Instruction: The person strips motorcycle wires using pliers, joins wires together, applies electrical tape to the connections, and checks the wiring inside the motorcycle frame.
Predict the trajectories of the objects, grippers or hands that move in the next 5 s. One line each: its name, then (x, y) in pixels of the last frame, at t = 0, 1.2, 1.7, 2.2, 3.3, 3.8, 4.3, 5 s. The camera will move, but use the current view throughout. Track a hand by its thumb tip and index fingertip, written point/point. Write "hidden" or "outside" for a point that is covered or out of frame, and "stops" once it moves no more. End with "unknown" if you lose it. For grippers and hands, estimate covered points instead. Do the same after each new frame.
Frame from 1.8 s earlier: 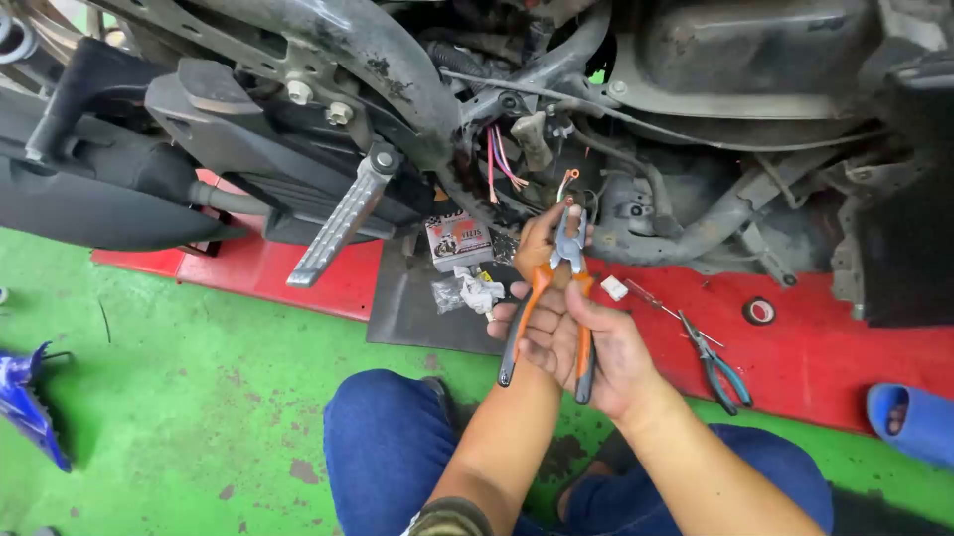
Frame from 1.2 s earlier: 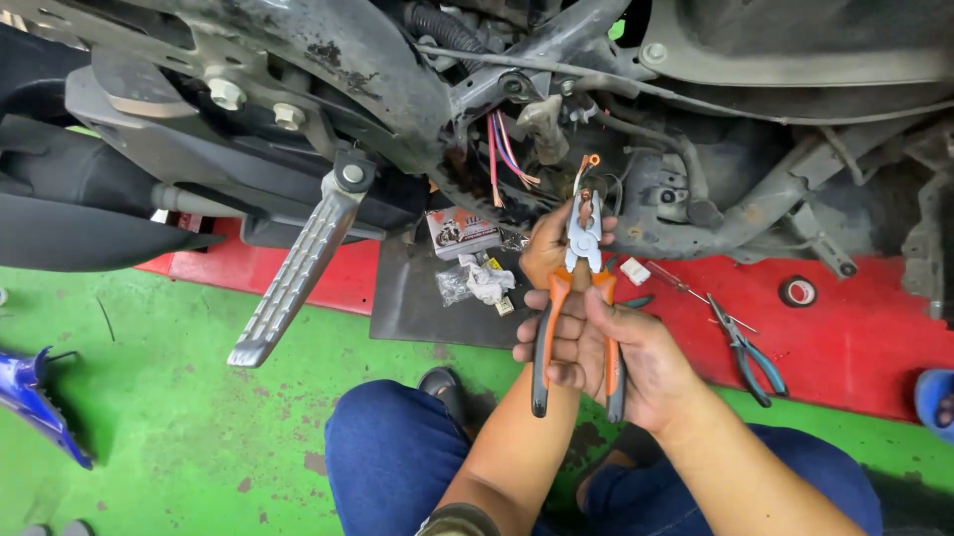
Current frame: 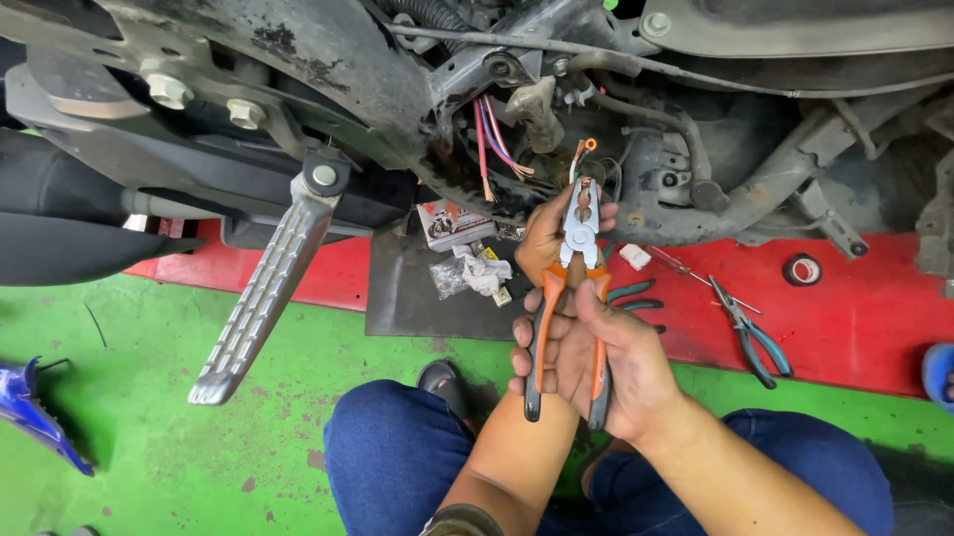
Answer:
orange-handled combination pliers: (577, 262) (752, 265) (715, 190) (714, 188) (724, 210) stops
wires with copper ring terminals: (581, 174) (630, 166) (619, 161) (633, 160) (652, 153) stops
left hand: (613, 243)/(581, 186) (625, 183)/(627, 164) (609, 176)/(620, 171) (625, 174)/(632, 166) (642, 165)/(655, 165) (647, 174)/(666, 173) (649, 176)/(668, 178) (649, 182)/(671, 182)
right hand: (586, 282)/(524, 303) (735, 307)/(724, 278) (744, 223)/(750, 141) (747, 216)/(745, 137) (710, 239)/(724, 215) (699, 245)/(728, 238) (698, 243)/(726, 218) (695, 241)/(720, 213)

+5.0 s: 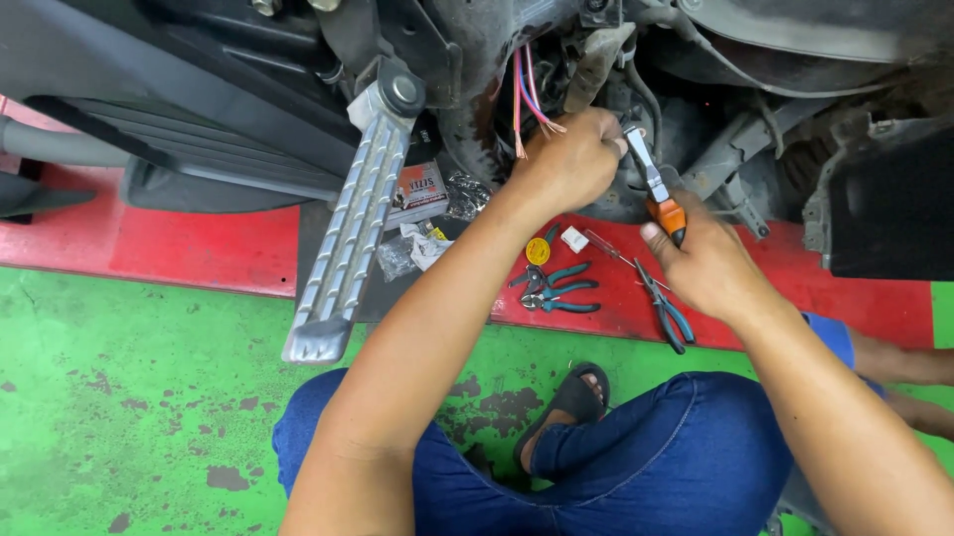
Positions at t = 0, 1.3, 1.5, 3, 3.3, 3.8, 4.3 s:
orange-handled combination pliers: (663, 203) (663, 209) (660, 211) (658, 217) (668, 218) (647, 212) (659, 223)
left hand: (615, 161)/(629, 165) (611, 154)/(622, 155) (612, 157)/(622, 155) (616, 155)/(616, 149) stops
right hand: (641, 225)/(656, 200) (635, 233)/(649, 220) (636, 229)/(650, 242) (635, 246)/(646, 223) (643, 240)/(648, 224) (631, 232)/(645, 207) (640, 243)/(649, 219)

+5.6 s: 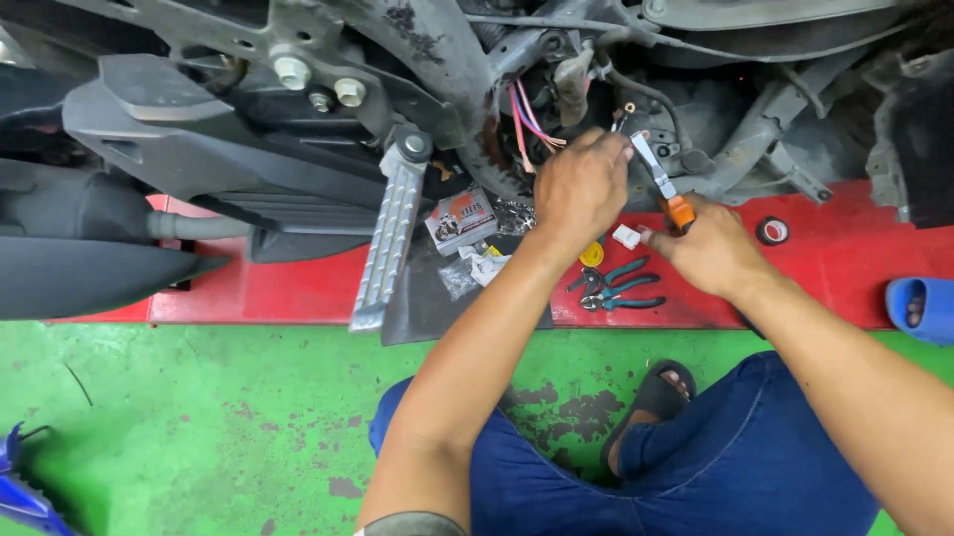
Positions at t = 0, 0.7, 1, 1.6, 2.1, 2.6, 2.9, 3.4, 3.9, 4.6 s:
orange-handled combination pliers: (672, 201) (683, 223) (693, 226) (639, 193) (622, 193) (618, 194) (621, 192) (628, 185) (623, 199) (626, 179)
wires with copper ring terminals: (623, 128) (632, 120) (622, 124) (619, 126) (609, 136) (609, 142) (614, 137) (624, 137) (622, 147) (613, 136)
left hand: (628, 156)/(630, 150) (627, 137)/(629, 130) (609, 144)/(618, 124) (610, 141)/(616, 125) (608, 173)/(603, 139) (600, 162)/(604, 145) (568, 212)/(602, 144) (616, 191)/(612, 144) (626, 189)/(614, 157) (579, 167)/(539, 143)
right hand: (644, 240)/(664, 231) (652, 255)/(655, 250) (685, 253)/(641, 253) (651, 202)/(586, 212) (633, 209)/(565, 218) (627, 211)/(562, 223) (625, 207)/(567, 220) (636, 194)/(584, 209) (612, 224)/(585, 231) (623, 192)/(576, 181)

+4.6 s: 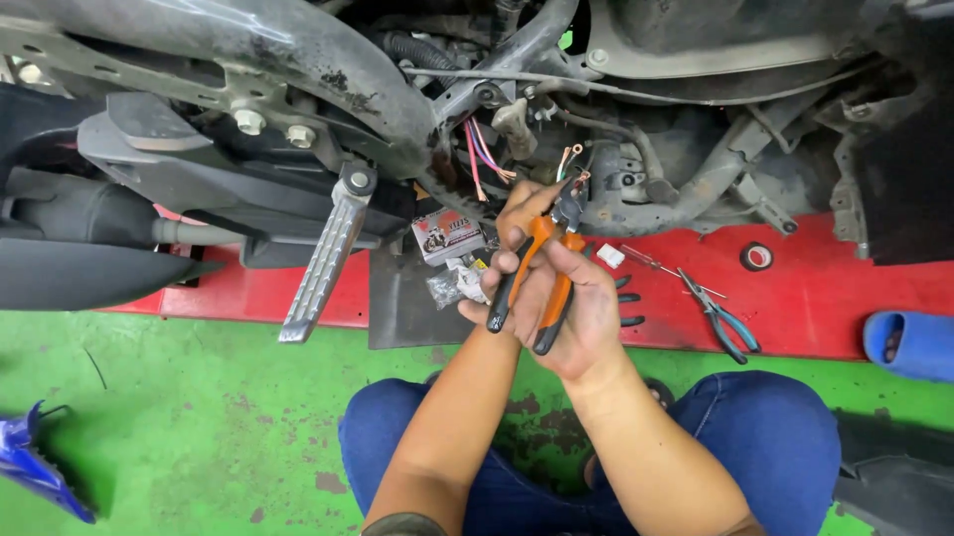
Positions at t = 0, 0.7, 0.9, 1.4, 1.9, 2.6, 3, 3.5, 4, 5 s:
orange-handled combination pliers: (556, 231) (556, 231) (556, 230) (584, 266) (657, 231) (636, 227) (630, 230) (628, 231) (626, 234) (630, 256)
left hand: (539, 205)/(503, 181) (574, 215)/(574, 187) (579, 206)/(581, 185) (577, 182)/(578, 170) (580, 184)/(585, 172) (579, 187)/(587, 175) (580, 187)/(587, 179) (586, 187)/(588, 183) (586, 187)/(588, 181) (580, 184)/(585, 175)
right hand: (552, 243)/(509, 230) (533, 269)/(516, 252) (538, 269)/(518, 249) (559, 338)/(527, 299) (645, 256)/(668, 226) (617, 242)/(637, 231) (610, 244)/(632, 239) (607, 248)/(626, 251) (598, 258)/(615, 261) (611, 281)/(611, 285)

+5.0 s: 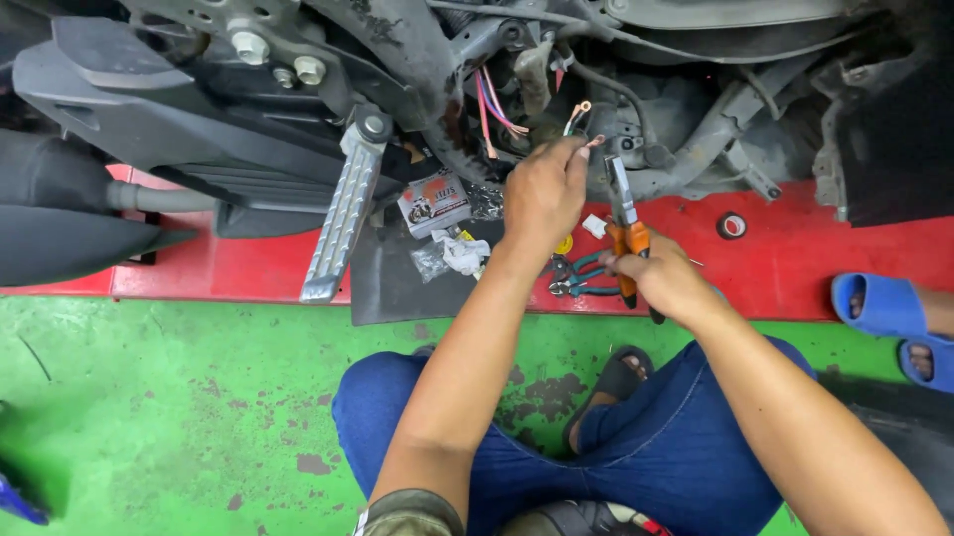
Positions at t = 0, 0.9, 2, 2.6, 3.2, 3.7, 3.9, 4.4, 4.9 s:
orange-handled combination pliers: (629, 231) (634, 216) (640, 214) (612, 215) (584, 197) (580, 199) (584, 199) (573, 197) (578, 181)
wires with copper ring terminals: (587, 143) (592, 146) (595, 150) (579, 138) (564, 135) (559, 135) stops
left hand: (582, 153)/(585, 144) (589, 160)/(590, 147) (588, 165)/(592, 153) (574, 153)/(579, 138) (559, 153)/(567, 139) (554, 153)/(560, 138) (553, 157)/(562, 134) (551, 157)/(557, 139) (550, 159)/(557, 141)
right hand: (609, 257)/(608, 262) (615, 235)/(630, 221) (615, 242)/(636, 229) (623, 229)/(558, 249) (595, 214)/(533, 237) (592, 213)/(540, 239) (601, 215)/(558, 244) (584, 211)/(523, 239) (614, 217)/(527, 217)

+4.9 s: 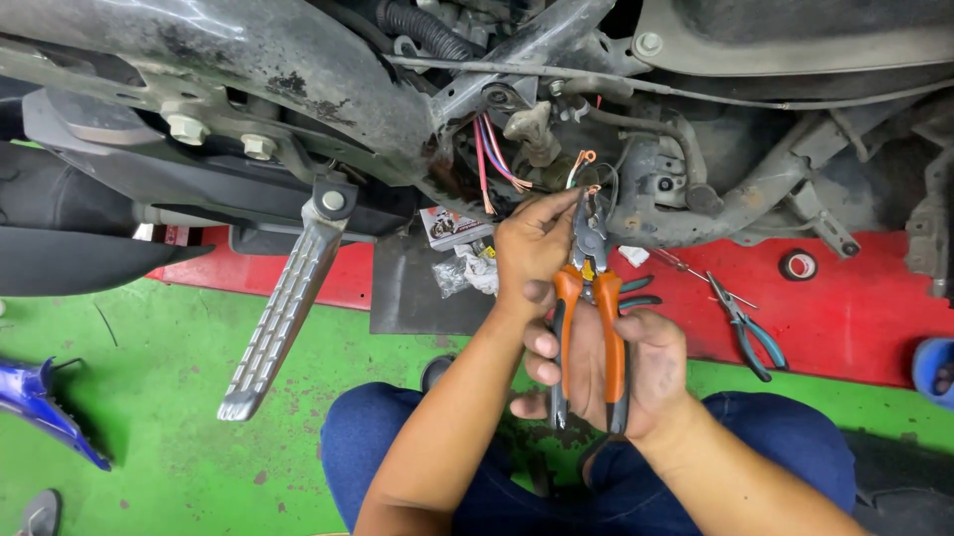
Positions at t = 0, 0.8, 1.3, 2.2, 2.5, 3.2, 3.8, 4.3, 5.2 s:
orange-handled combination pliers: (587, 268) (589, 260) (585, 263) (581, 262) (578, 257) (581, 259) (580, 248) stops
right hand: (622, 318)/(528, 298) (603, 307)/(520, 295) (598, 305)/(520, 317) (581, 335)/(541, 336) (581, 330)/(537, 329) (587, 325)/(528, 323) (584, 314)/(542, 320) (574, 315)/(534, 321) (587, 316)/(542, 312)

